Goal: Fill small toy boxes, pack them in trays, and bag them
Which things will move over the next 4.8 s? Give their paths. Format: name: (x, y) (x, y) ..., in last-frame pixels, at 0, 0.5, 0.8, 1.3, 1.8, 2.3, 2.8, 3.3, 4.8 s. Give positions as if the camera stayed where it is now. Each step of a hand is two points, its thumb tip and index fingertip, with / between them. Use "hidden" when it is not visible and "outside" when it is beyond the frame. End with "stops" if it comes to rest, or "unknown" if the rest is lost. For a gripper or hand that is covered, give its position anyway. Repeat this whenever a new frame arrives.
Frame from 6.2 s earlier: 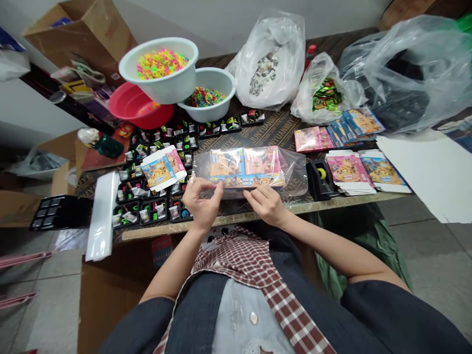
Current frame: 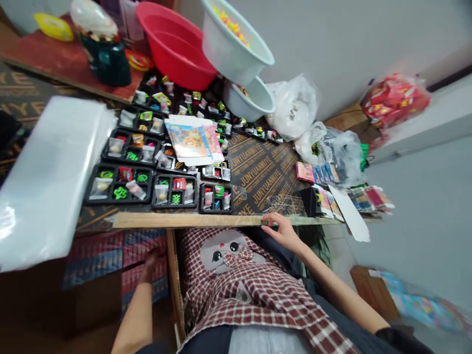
stack of flat blue toy boxes: (189, 141) (189, 141) (189, 141) (189, 141) (189, 141) (189, 141) (189, 141) (189, 141) (227, 125)
stack of flat pink toy boxes: (211, 141) (211, 141) (211, 141) (211, 141) (211, 141) (211, 141) (211, 141) (211, 141) (266, 124)
right hand: (262, 225)/(261, 222) (267, 210)/(263, 212) (295, 203)/(288, 204) (344, 211)/(336, 210) (349, 210)/(343, 210) (342, 208)/(346, 207) (313, 174)/(313, 169) (306, 169)/(307, 166) (264, 141)/(262, 135)

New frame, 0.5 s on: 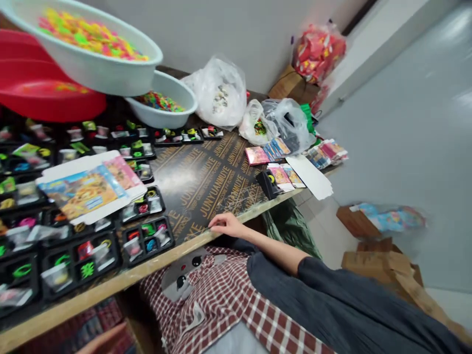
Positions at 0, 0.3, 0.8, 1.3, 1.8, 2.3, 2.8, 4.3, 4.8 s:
stack of flat blue toy boxes: (80, 193) (80, 193) (80, 193) (80, 193) (80, 193) (80, 193) (80, 193) (116, 167) (183, 170)
stack of flat pink toy boxes: (122, 175) (122, 175) (122, 175) (122, 175) (122, 175) (122, 175) (122, 175) (168, 146) (221, 171)
right hand: (208, 230)/(210, 229) (232, 211)/(229, 212) (290, 190)/(285, 191) (301, 181)/(298, 182) (300, 176)/(305, 174) (261, 158)/(261, 153) (256, 154)/(257, 151) (182, 157)/(183, 149) (231, 178)/(228, 174)

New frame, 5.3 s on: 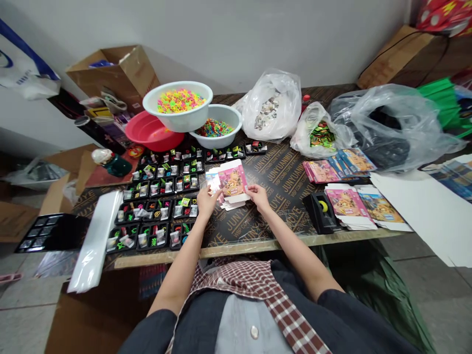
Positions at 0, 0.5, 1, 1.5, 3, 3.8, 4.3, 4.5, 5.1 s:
pink toy box: (233, 182) (236, 215) (239, 222) (254, 221) (250, 227) (261, 215) (260, 216) (262, 215) (259, 212)
left hand: (220, 189)/(213, 184) (229, 213)/(245, 213) (243, 233)/(247, 215) (250, 219)/(246, 214) (247, 227)/(245, 227) (255, 213)/(264, 211) (254, 214)/(265, 211) (252, 217)/(264, 208) (254, 216)/(260, 211)
right hand: (242, 188)/(247, 190) (240, 210)/(246, 203) (252, 221)/(248, 197) (256, 219)/(256, 218) (257, 227)/(249, 225) (338, 222)/(336, 224) (341, 229)/(337, 234) (287, 222)/(280, 217) (260, 214)/(254, 220)

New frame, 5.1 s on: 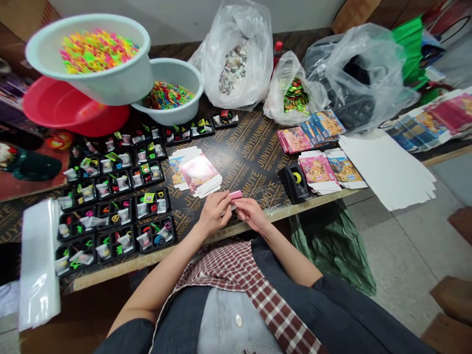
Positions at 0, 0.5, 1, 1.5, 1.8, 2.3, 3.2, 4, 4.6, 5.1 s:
pink toy box: (233, 199) (229, 210) (220, 201) (207, 208) (214, 206) (222, 212) (224, 213) (227, 215) (227, 217) (229, 219)
small black tray of toys: (225, 119) (221, 120) (224, 125) (240, 176) (241, 193) (239, 209) (227, 201) hidden hidden hidden
left hand: (229, 204)/(234, 198) (216, 214)/(233, 210) (224, 208)/(218, 193) (215, 215)/(218, 188) (219, 216)/(215, 189) (231, 223)/(227, 196) (232, 216)/(228, 190) (216, 205)/(213, 199) (221, 209)/(219, 208) (220, 218)/(222, 221)
right hand: (233, 203)/(229, 209) (224, 138)/(219, 118) (230, 133)/(218, 119) (247, 187)/(234, 164) (248, 205)/(234, 176) (239, 220)/(219, 195) (231, 193)/(231, 178) (235, 199)/(235, 192) (231, 203)/(231, 204) (234, 208)/(236, 206)

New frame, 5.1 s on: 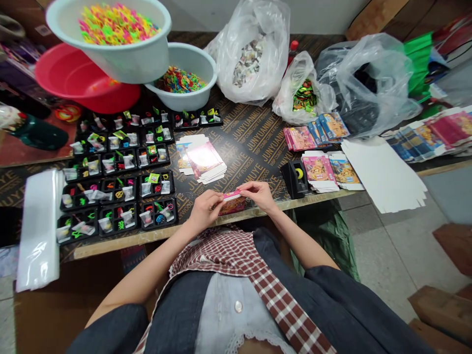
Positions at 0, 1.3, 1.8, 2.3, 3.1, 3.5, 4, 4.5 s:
pink toy box: (232, 202) (246, 185) (244, 186) (249, 186) (237, 187) (292, 132) (298, 134) (298, 134)
pink toy box: (205, 158) (205, 158) (205, 158) (205, 158) (205, 158) (204, 156) (208, 160) (214, 163)
left hand: (224, 199)/(225, 203) (237, 186)/(249, 176) (240, 187)/(248, 181) (239, 189)/(248, 183) (235, 184)/(218, 168) (217, 168)/(204, 157) (214, 166)/(194, 149) (214, 167)/(206, 150)
right hand: (238, 191)/(239, 190) (312, 185)/(311, 188) (313, 194)/(309, 199) (253, 188)/(244, 190) (239, 192)/(245, 171) (277, 144)/(294, 125) (216, 154)/(214, 144) (205, 156)/(212, 148)

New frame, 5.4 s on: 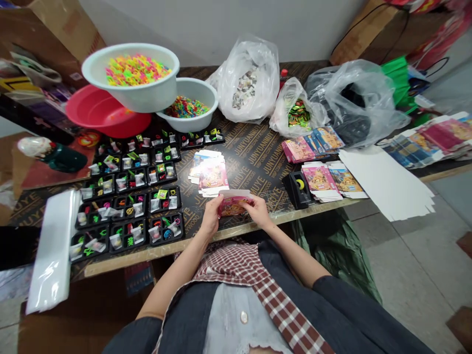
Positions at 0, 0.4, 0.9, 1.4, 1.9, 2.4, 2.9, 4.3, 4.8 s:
pink toy box: (234, 204) (235, 210) (236, 211) (240, 211) (247, 202) (247, 202) (247, 202) (219, 207) (220, 213)
left hand: (225, 195)/(228, 196) (225, 207)/(224, 198) (232, 204)/(228, 202) (239, 215)/(238, 213) (243, 204)/(249, 197) (239, 202)/(248, 196) (238, 204)/(247, 196) (197, 223)/(211, 223) (229, 231)/(236, 204)
right hand: (237, 201)/(237, 199) (244, 200)/(240, 197) (244, 198)/(243, 199) (247, 209)/(242, 208) (309, 200)/(308, 198) (311, 204)/(311, 207) (277, 211)/(271, 205) (219, 147)/(214, 127) (225, 148)/(216, 129)

